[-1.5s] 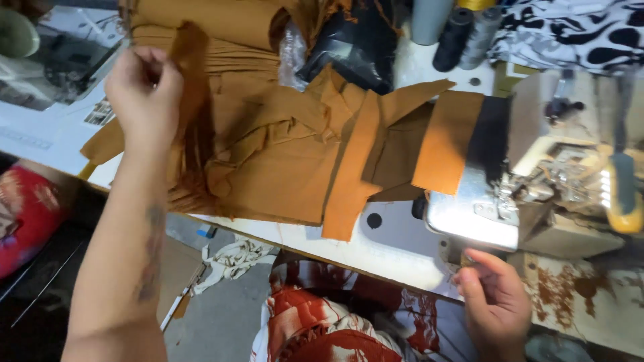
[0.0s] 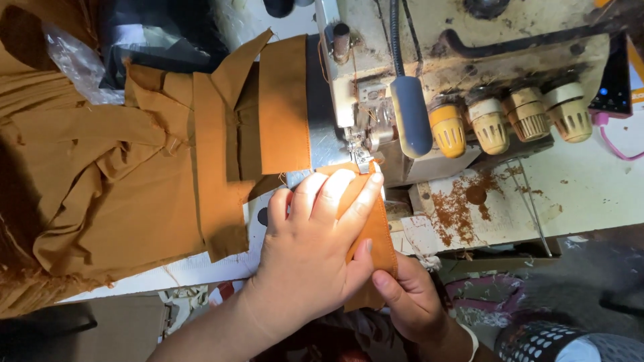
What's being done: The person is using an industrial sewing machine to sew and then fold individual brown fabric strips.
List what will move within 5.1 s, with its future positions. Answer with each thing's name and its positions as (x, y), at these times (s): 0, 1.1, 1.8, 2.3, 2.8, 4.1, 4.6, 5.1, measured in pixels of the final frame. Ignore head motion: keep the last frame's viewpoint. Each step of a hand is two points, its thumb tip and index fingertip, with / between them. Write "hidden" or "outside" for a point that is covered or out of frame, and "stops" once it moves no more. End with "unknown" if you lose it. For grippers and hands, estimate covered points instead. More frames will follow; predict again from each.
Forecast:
brown fabric strip: (364, 233) (341, 163) (294, 114) stops
brown fabric strip: hidden hidden hidden (57, 172) (41, 208) (378, 204) (367, 222) (355, 227)
left hand: (365, 242)/(376, 179) (359, 227)/(360, 211) (219, 150)/(199, 120) outside (63, 110)/(74, 109) (350, 239)/(358, 219) (357, 271)/(373, 227) (369, 259)/(376, 212)
right hand: (379, 276)/(358, 276) (376, 226)/(360, 241) (394, 222)/(385, 216) unknown

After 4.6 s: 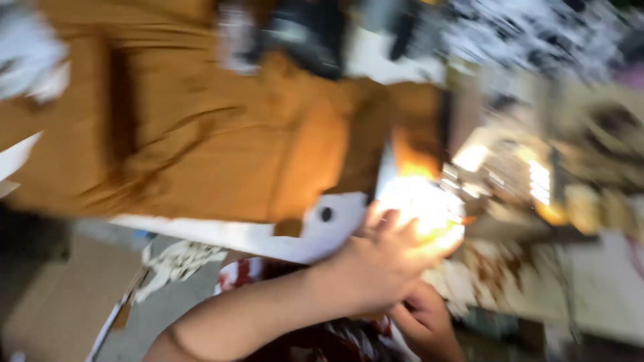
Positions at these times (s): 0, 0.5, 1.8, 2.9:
brown fabric strip: (428, 241) (421, 240) (429, 202) (419, 148)
left hand: (424, 272)/(456, 240) (442, 265)/(466, 228) (458, 257)/(468, 245) (85, 60)/(62, 64)
right hand: (390, 299)/(388, 302) (415, 305)/(400, 318) (453, 265)/(431, 266) (442, 265)/(429, 261)

